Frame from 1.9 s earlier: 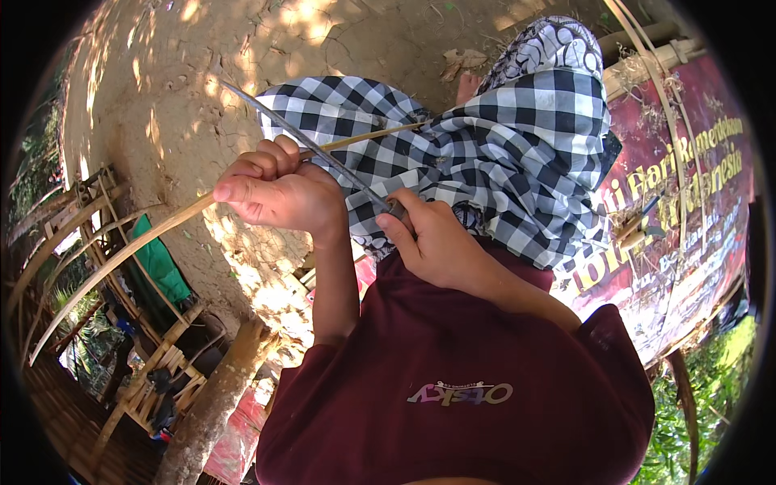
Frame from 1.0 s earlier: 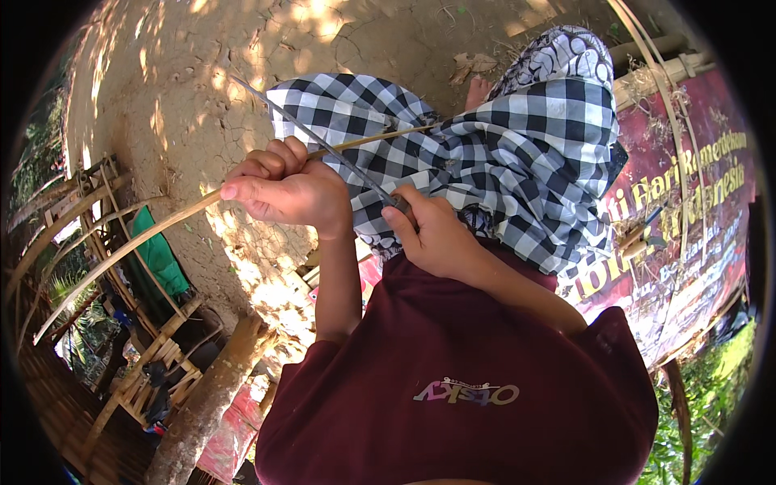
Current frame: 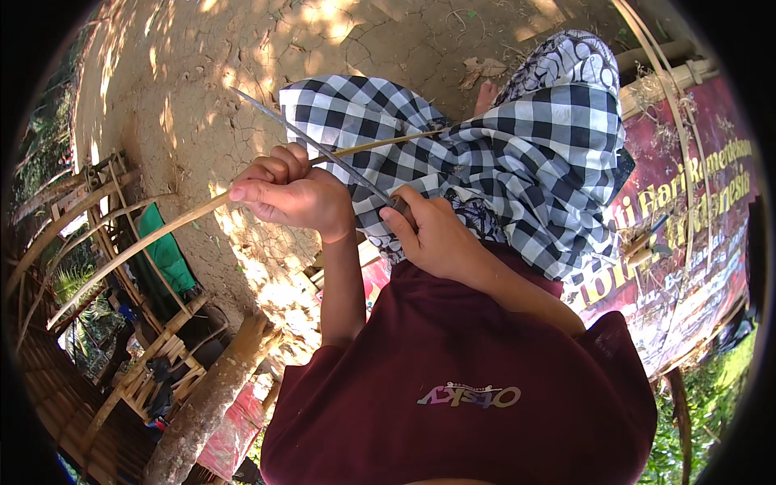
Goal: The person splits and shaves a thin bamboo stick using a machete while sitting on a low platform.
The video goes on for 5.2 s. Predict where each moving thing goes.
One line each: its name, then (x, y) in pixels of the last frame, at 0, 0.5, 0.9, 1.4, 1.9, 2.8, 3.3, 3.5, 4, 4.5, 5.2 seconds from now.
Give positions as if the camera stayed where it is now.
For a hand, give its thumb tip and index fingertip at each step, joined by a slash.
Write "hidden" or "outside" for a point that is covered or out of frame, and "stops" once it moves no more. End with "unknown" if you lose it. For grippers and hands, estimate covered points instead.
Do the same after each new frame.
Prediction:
long thin bamboo strip: (221, 200) (224, 202) (230, 196) (231, 199) (228, 195) (230, 189) (223, 183) (226, 176) (220, 175) (224, 166) (222, 166)
machete: (330, 155) (332, 157) (344, 149) (340, 157) (346, 148) (353, 146) (372, 139) (378, 133) (373, 129) (374, 125) (354, 130)
left hand: (226, 191)/(271, 184) (228, 192)/(272, 186) (235, 189)/(283, 178) (237, 192)/(284, 180) (233, 191)/(280, 180) (236, 182)/(287, 175) (229, 173)/(276, 172) (233, 167)/(279, 167) (227, 167)/(273, 167) (231, 157)/(280, 160) (228, 155)/(279, 159)
right hand: (384, 215)/(400, 215) (383, 218)/(401, 216) (396, 210)/(414, 209) (398, 215)/(418, 211) (401, 215)/(421, 211) (406, 206)/(423, 203) (409, 196)/(427, 199) (416, 185)/(432, 189) (410, 178)/(425, 181) (413, 171)/(425, 177) (398, 193)/(409, 195)

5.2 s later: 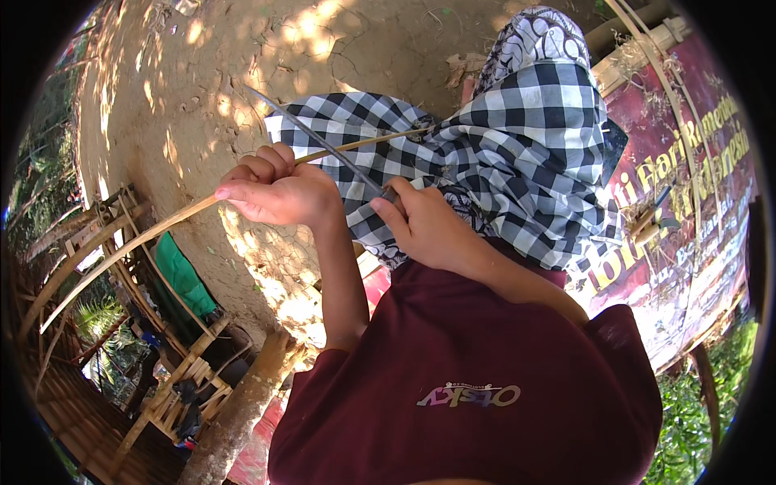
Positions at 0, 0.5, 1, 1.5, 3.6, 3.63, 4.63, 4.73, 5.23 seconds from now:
long thin bamboo strip: (209, 201) (228, 194) (223, 210) (206, 204) (289, 223) (279, 223) (236, 236) (231, 232) (228, 230)
machete: (330, 149) (315, 141) (344, 139) (354, 134) (372, 149) (365, 149) (381, 148) (360, 161) (359, 154)
left hand: (211, 192)/(259, 188) (226, 176)/(275, 187) (209, 199)/(269, 204) (199, 198)/(260, 186) (269, 198)/(327, 203) (260, 201)/(320, 204) (211, 221)/(274, 223) (207, 215)/(269, 219) (204, 212)/(265, 219)
right hand: (378, 203)/(392, 204) (361, 199)/(381, 197) (388, 189)/(406, 194) (389, 185)/(401, 180) (414, 184)/(433, 192) (409, 188)/(428, 194) (424, 190)/(439, 195) (411, 202)/(427, 203) (409, 193)/(424, 198)

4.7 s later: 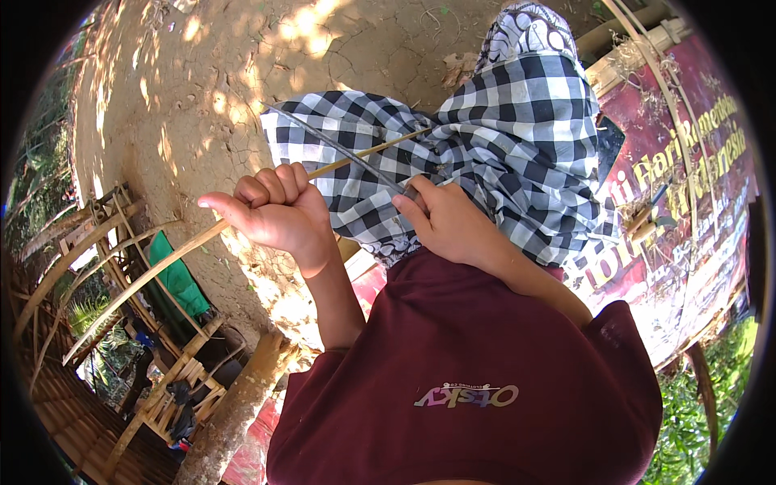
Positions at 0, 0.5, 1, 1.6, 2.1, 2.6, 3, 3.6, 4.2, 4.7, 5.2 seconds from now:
machete: (352, 156) (350, 149) (364, 145) (407, 131) (421, 131) (417, 131) (401, 130) (393, 133) (414, 133) (391, 138) (386, 149)
right hand: (403, 197)/(419, 199) (401, 189)/(416, 194) (407, 181)/(425, 188) (426, 167)/(444, 172) (431, 162)/(447, 170) (430, 159)/(447, 170) (422, 158)/(439, 168) (419, 159)/(436, 166) (426, 159)/(445, 167) (420, 168)/(439, 175) (417, 181)/(437, 190)

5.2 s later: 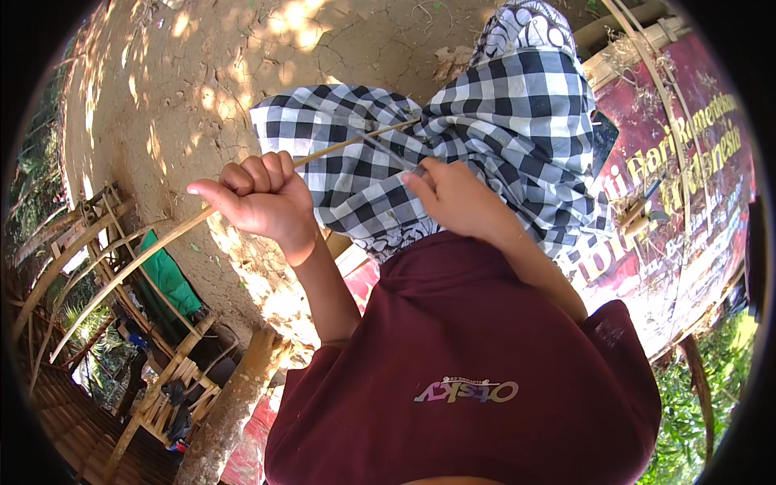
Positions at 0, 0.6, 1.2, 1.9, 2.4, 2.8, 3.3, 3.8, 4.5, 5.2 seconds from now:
long thin bamboo strip: (206, 213) (211, 201) (197, 147) (254, 193) (266, 223) (264, 202) (229, 201) (220, 190) (227, 182) (210, 162)
machete: (378, 145) (401, 139) (393, 118) (442, 145) (391, 145) (404, 134) (389, 138) (379, 121) (402, 114) (384, 107)
left hand: (186, 201)/(244, 206) (199, 180)/(258, 186) (232, 142)/(307, 153) (242, 170)/(326, 175) (245, 203)/(322, 196) (243, 186)/(320, 185) (210, 185)/(284, 184) (201, 178)/(276, 180) (214, 174)/(280, 177) (200, 143)/(261, 156)
right hand: (410, 178)/(430, 187) (413, 156)/(430, 165) (443, 160)/(447, 179) (457, 173)/(464, 167) (453, 196)/(461, 193) (460, 185)/(467, 184) (444, 190)/(453, 190) (424, 175)/(439, 179) (431, 152)/(442, 165) (407, 147)/(421, 152)

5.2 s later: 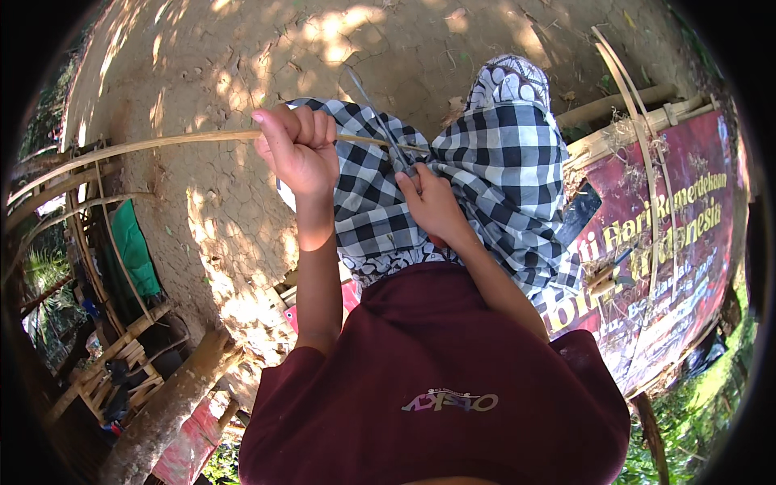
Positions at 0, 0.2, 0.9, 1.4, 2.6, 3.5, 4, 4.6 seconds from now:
long thin bamboo strip: (249, 135) (232, 129) (231, 135) (224, 118) (232, 165) (238, 178) (230, 157) (249, 144)
machete: (390, 138) (410, 150) (409, 147) (404, 143) (377, 124) (389, 88) (376, 65) (429, 38)
left hand: (248, 115)/(289, 145) (232, 109)/(273, 137) (227, 114)/(266, 138) (224, 96)/(258, 121) (135, 181)/(176, 195) (94, 305)/(133, 306) (91, 334)/(130, 329) (104, 302)/(141, 305)
right hand: (402, 176)/(412, 184) (405, 161)/(413, 173) (403, 160)/(413, 173) (401, 161)/(413, 168) (384, 154)/(398, 162) (403, 134)/(423, 140) (405, 120)/(429, 119) (472, 90)/(496, 95)

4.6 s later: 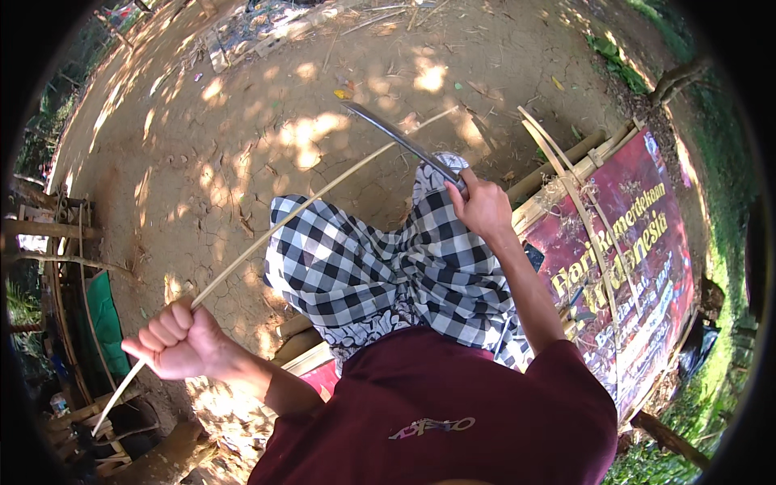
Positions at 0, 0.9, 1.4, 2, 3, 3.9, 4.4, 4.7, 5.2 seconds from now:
long thin bamboo strip: (275, 228) (291, 245) (300, 241) (321, 236) (276, 193) (296, 220) (315, 234) (315, 241) (321, 242)
machete: (410, 147) (347, 212) (385, 210) (379, 218) (485, 154) (411, 167) (361, 198) (442, 187) (470, 197)
left hand: (116, 349)/(158, 361) (148, 288)/(188, 310) (149, 283)/(187, 304) (153, 268)/(193, 293) (102, 316)/(130, 327) (146, 291)/(185, 310) (164, 272)/(211, 291) (145, 287)/(184, 310) (153, 289)/(187, 308)
right hand: (443, 187)/(460, 188) (401, 236)/(423, 226) (427, 247)/(444, 243) (436, 247)/(453, 234) (497, 200)/(497, 211) (441, 220)/(455, 220) (412, 240)/(426, 232) (454, 226)/(464, 227) (477, 234)/(485, 240)

